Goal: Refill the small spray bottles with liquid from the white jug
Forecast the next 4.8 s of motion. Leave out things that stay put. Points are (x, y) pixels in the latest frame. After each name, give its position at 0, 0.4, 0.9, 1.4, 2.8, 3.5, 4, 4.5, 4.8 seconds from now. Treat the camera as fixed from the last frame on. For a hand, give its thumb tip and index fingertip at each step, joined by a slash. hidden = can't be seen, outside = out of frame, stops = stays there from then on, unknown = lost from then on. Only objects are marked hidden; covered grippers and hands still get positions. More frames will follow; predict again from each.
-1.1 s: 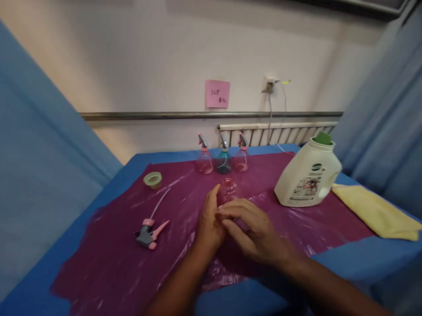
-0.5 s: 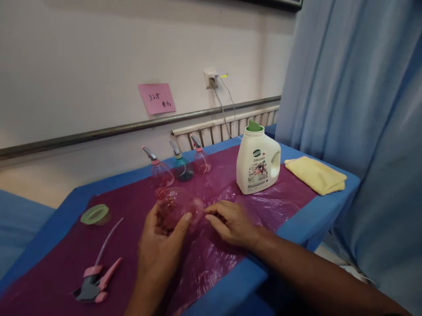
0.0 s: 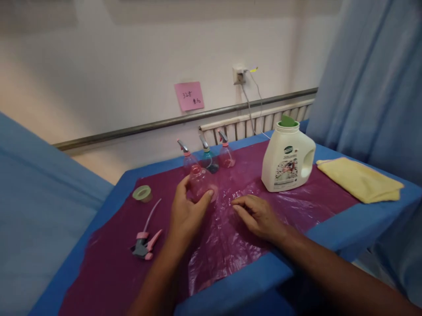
white jug with green spout: (288, 159) (288, 159) (290, 160) (282, 161) (267, 173) (267, 170) stops
clear pink spray bottle: (201, 185) (204, 193) (210, 196) (211, 196) (215, 198) stops
left hand: (210, 190)/(192, 176) (211, 201)/(195, 184) (215, 204)/(200, 186) (215, 204)/(201, 187) (218, 208)/(206, 188) stops

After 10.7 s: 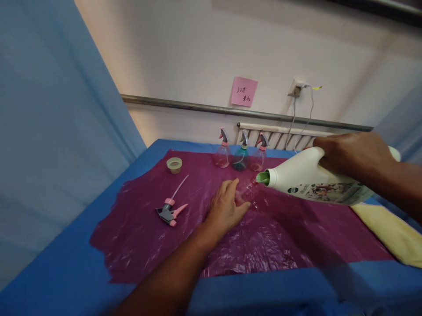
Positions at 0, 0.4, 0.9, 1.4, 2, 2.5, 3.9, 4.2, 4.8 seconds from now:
clear pink spray bottle: (246, 192) (246, 192) (246, 192) (246, 192) (246, 192) (246, 192) (236, 187) (236, 186) (239, 190)
left hand: (245, 203)/(239, 180) (245, 203)/(239, 180) (245, 203)/(240, 180) (245, 203)/(240, 180) (245, 203)/(239, 180) (245, 203)/(239, 180) (240, 195)/(231, 177) (242, 193)/(230, 174) unknown
right hand: (323, 156)/(320, 155) (321, 157)/(319, 155) (321, 156)/(321, 155) (322, 156)/(321, 155) (323, 157)/(320, 155) (323, 157)/(322, 156) (336, 179)/(333, 172) (322, 207)/(320, 196) (172, 217)/(167, 207)

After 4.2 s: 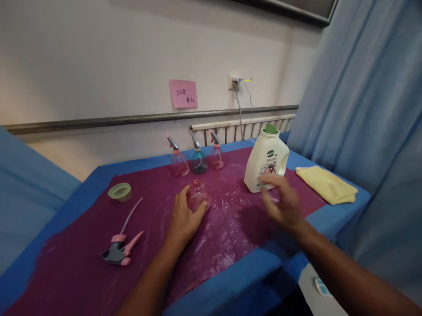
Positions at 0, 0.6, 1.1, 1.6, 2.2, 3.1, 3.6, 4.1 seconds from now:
clear pink spray bottle: (198, 197) (202, 200) (205, 202) (203, 203) stops
pink and grey spray head with tube: (117, 252) (117, 252) (109, 227) (94, 185) (198, 142) (199, 180) (205, 181) (202, 183)
right hand: (264, 194)/(259, 185) (118, 266)/(109, 256) unknown

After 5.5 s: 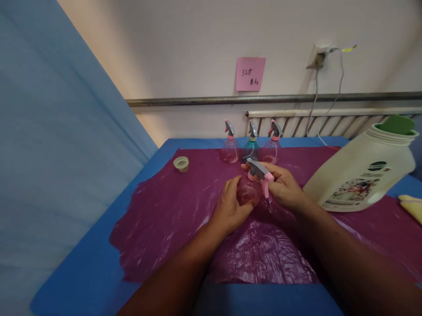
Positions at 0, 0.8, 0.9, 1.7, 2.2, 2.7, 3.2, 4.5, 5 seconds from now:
clear pink spray bottle: (249, 190) (247, 190) (247, 190) (247, 190) (248, 191) (248, 190) (244, 189) (224, 169) (203, 157)
pink and grey spray head with tube: (259, 172) (255, 172) (252, 171) (247, 167) (251, 170) (249, 165) (251, 164) (222, 138) (200, 134)
left hand: (255, 201)/(245, 177) (253, 200)/(245, 176) (252, 200)/(246, 177) (256, 199)/(250, 176) (255, 200)/(248, 175) (256, 200)/(244, 178) (256, 200)/(246, 181) (248, 195)/(245, 192) (254, 206)/(252, 202)
right hand: (254, 178)/(247, 168) (253, 177)/(248, 172) (250, 178)/(250, 171) (244, 177)/(248, 167) (253, 178)/(245, 173) (247, 179)/(249, 172) (243, 176)/(252, 175) (223, 146)/(229, 150) (201, 139)/(204, 142)

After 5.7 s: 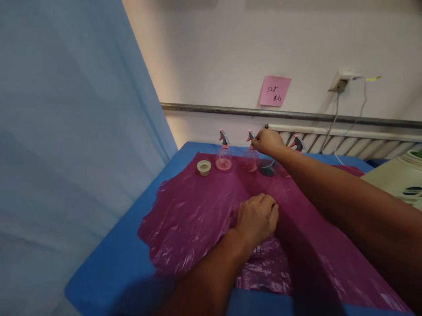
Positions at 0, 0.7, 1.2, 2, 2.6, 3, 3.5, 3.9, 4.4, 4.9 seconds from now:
clear pink spray bottle with trigger: (251, 157) (275, 197) stops
left hand: (275, 207)/(274, 210) (284, 211)/(270, 186) (279, 214)/(276, 185) (286, 213)/(278, 188) (288, 212)/(282, 188) (288, 212)/(283, 188) (288, 212)/(280, 188) (288, 212)/(279, 187) (289, 212)/(278, 188) (287, 214)/(275, 188)
right hand: (253, 142)/(256, 144) (289, 179)/(285, 177) (286, 189)/(288, 183) (280, 190)/(285, 186) (283, 191)/(283, 181) (285, 191)/(283, 182) (284, 190)/(284, 183) (282, 190)/(286, 185) (285, 190)/(291, 177) (289, 188)/(289, 178)

